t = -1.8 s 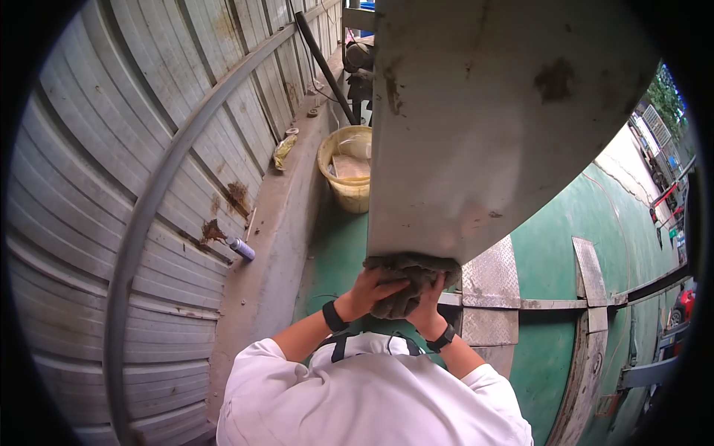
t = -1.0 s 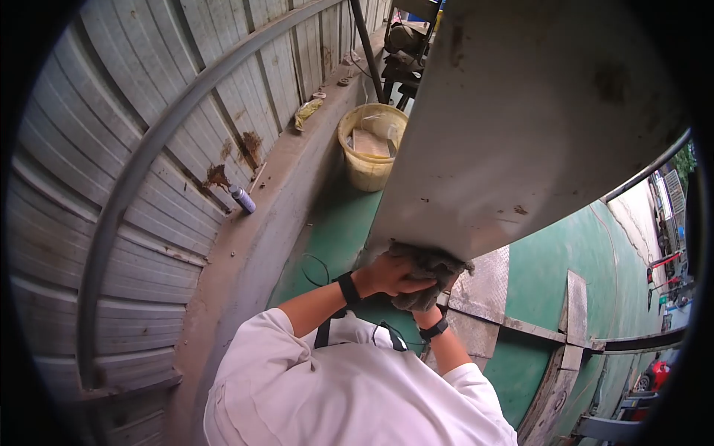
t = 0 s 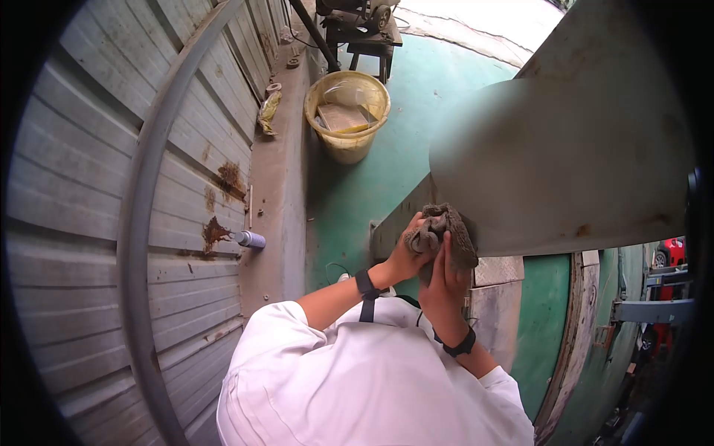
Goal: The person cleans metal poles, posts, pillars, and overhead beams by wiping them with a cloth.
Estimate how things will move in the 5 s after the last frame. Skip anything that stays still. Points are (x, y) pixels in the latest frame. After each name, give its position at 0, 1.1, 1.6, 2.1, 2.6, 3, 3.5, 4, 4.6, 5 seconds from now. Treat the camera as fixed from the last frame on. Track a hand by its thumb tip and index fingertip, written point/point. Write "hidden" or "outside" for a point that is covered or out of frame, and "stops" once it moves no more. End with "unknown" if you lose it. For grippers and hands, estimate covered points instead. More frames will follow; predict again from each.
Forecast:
gray-brown cleaning cloth: (442, 233) (428, 196) (477, 227) (485, 254) (503, 256) (383, 320) outside outside (140, 402) (163, 444)
left hand: (435, 248)/(440, 227) (427, 210)/(429, 199) (471, 241)/(477, 215) (492, 273)/(493, 251) (498, 274)/(518, 268) (391, 324)/(379, 313) outside outside (171, 406)/(140, 408) outside
right hand: (430, 269)/(444, 239) (416, 236)/(426, 207) (439, 269)/(461, 246) (465, 289)/(480, 276) (475, 275)/(489, 259) (402, 344)/(396, 321) outside outside (165, 404)/(150, 413) outside

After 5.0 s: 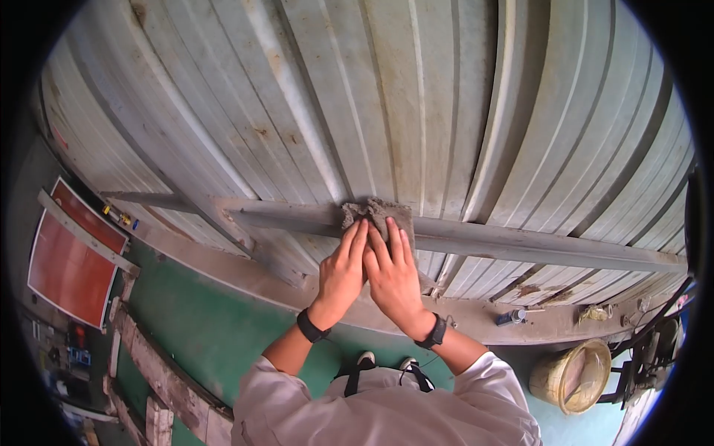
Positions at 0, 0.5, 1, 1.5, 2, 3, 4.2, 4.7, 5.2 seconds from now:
gray-brown cleaning cloth: (378, 222) (450, 240) (466, 231) (387, 149) (401, 212) (344, 154) (442, 228) (518, 249) (500, 212)
left hand: (365, 256)/(366, 221) (428, 264)/(438, 235) (437, 261)/(457, 229) (372, 192)/(368, 152) (391, 264)/(392, 208) (330, 198)/(327, 154) (425, 257)/(435, 225) (496, 273)/(506, 246) (465, 233)/(490, 197)
right hand: (373, 266)/(371, 244) (441, 285)/(437, 253) (453, 264)/(454, 242) (386, 200)/(371, 165) (408, 263)/(391, 219) (357, 194)/(333, 159) (443, 261)/(440, 236) (508, 273)/(514, 248) (490, 235)/(490, 213)

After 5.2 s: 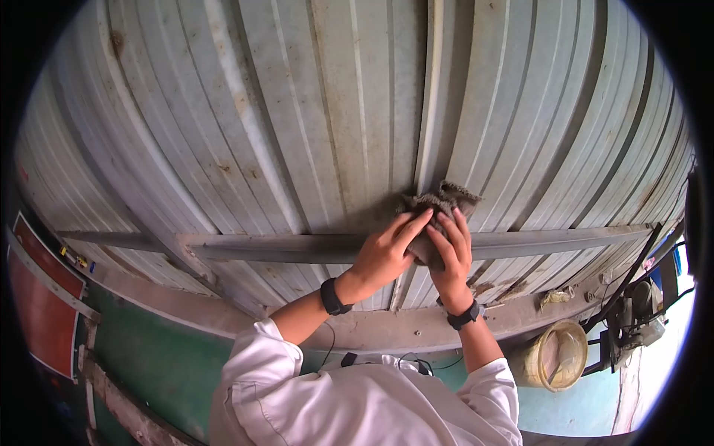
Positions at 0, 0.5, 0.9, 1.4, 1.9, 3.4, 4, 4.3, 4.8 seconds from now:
gray-brown cleaning cloth: (438, 219) (506, 185) (468, 208) (475, 241) (446, 275) (431, 278) (419, 281) (412, 304) (380, 290)
left hand: (411, 242)/(428, 207) (492, 205)/(504, 183) (453, 231)/(469, 197) (455, 262)/(467, 233) (424, 285)/(439, 268) (421, 290)/(434, 272) (409, 291)/(418, 278) (408, 308)/(412, 297) (367, 300)/(375, 284)
right hand: (433, 240)/(430, 221) (485, 204)/(511, 186) (468, 232)/(472, 203) (472, 258)/(473, 235) (431, 278)/(440, 272) (429, 289)/(437, 275) (413, 294)/(426, 279) (408, 308)/(416, 297) (374, 303)/(380, 285)

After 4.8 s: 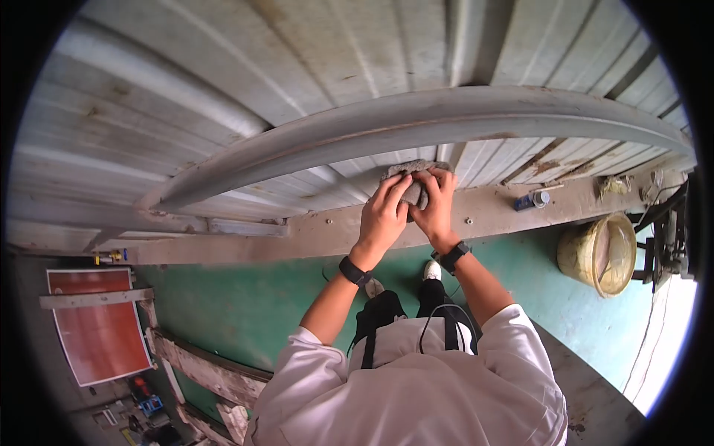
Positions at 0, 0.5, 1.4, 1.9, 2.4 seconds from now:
gray-brown cleaning cloth: (415, 183) (371, 180) (357, 190) (396, 186) (422, 188)
left hand: (398, 201)/(407, 176) (365, 194)/(364, 166) (351, 205)/(344, 187) (385, 203)/(384, 179) (413, 199)/(417, 180)
right hand: (410, 201)/(414, 175) (377, 186)/(377, 163) (361, 201)/(356, 184) (400, 201)/(399, 177) (421, 202)/(426, 179)

